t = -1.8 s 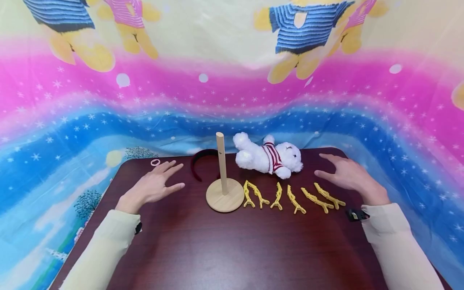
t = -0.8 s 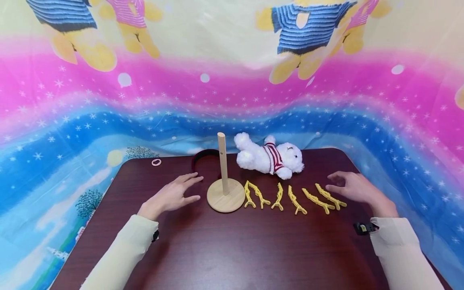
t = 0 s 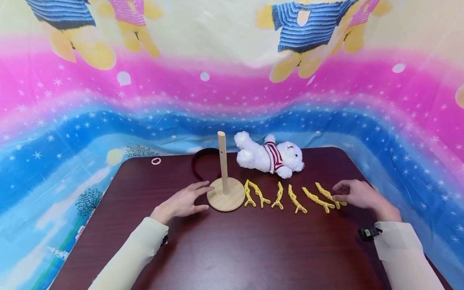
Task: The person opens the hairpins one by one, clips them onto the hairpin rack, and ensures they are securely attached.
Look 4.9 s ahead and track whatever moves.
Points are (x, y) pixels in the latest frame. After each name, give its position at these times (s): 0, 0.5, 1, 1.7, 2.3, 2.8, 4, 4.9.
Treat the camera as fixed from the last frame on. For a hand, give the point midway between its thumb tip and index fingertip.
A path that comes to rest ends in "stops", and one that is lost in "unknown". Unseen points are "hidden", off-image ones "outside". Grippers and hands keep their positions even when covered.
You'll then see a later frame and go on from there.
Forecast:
yellow hair clip: (329, 195) (329, 195) (330, 195) (330, 194) (330, 196) (329, 193) (314, 186) (291, 183)
left hand: (213, 198) (216, 203) (219, 206) unknown
right hand: (337, 194) (338, 201) (339, 205) (341, 202) (342, 206) (340, 201) (326, 192) (303, 191)

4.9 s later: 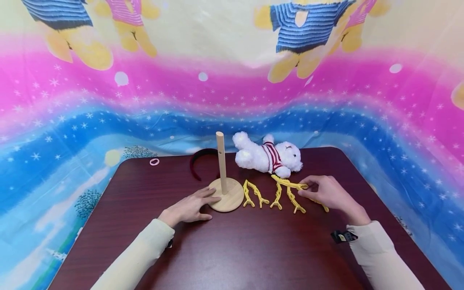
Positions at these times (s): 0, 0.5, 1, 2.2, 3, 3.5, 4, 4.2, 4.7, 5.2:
yellow hair clip: (289, 184) (277, 186) (260, 188) (231, 188) (223, 187) (227, 186) stops
right hand: (302, 191) (290, 192) (272, 195) (244, 190) (237, 190) (237, 190) (237, 189) (238, 189) (247, 186) (263, 184)

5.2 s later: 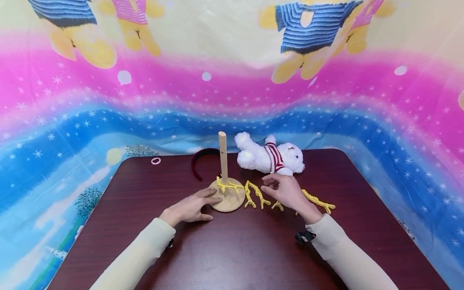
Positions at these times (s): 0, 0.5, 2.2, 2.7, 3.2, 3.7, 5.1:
yellow hair clip: (318, 201) (318, 201) (318, 201) (317, 202) (317, 201) (313, 196) (282, 187)
right hand: (265, 185) (279, 186) (325, 203) (329, 210) (329, 209) (326, 203) (292, 192)

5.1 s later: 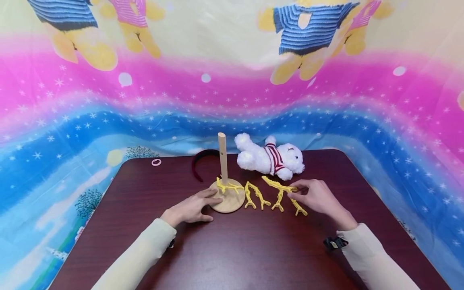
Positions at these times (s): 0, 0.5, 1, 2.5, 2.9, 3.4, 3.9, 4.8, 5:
yellow hair clip: (279, 186) (264, 184) (251, 185) (225, 183) (227, 182) stops
right hand: (292, 193) (276, 191) (262, 191) (240, 186) (238, 185) (239, 185) (239, 186) (252, 185) (258, 185)

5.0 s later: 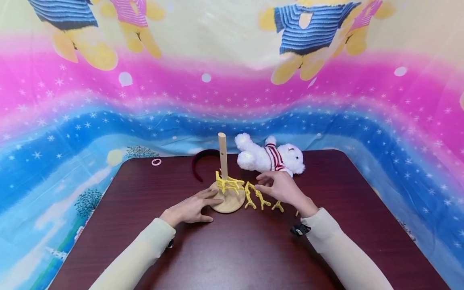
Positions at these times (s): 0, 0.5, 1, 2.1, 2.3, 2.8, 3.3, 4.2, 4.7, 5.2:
yellow hair clip: (297, 213) (297, 213) (297, 213) (293, 199) (292, 199) (292, 200) (292, 200) (289, 195) (282, 189) (270, 185)
right hand: (258, 185) (273, 186) (288, 192) (299, 208) (300, 209) (302, 213) (305, 212) (302, 202) (295, 196) (282, 191)

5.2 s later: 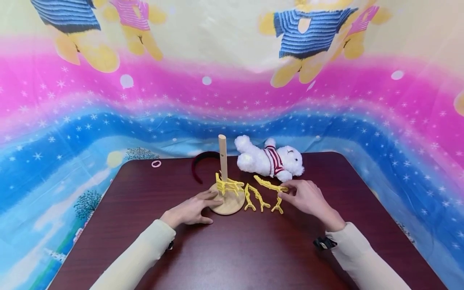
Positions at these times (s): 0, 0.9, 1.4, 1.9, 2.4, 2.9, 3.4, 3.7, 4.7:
yellow hair clip: (270, 185) (246, 183) (235, 179) (227, 178) stops
right hand: (282, 193) (261, 188) (250, 184) (241, 182) (239, 181) (238, 180) (240, 180) (244, 181) (273, 191)

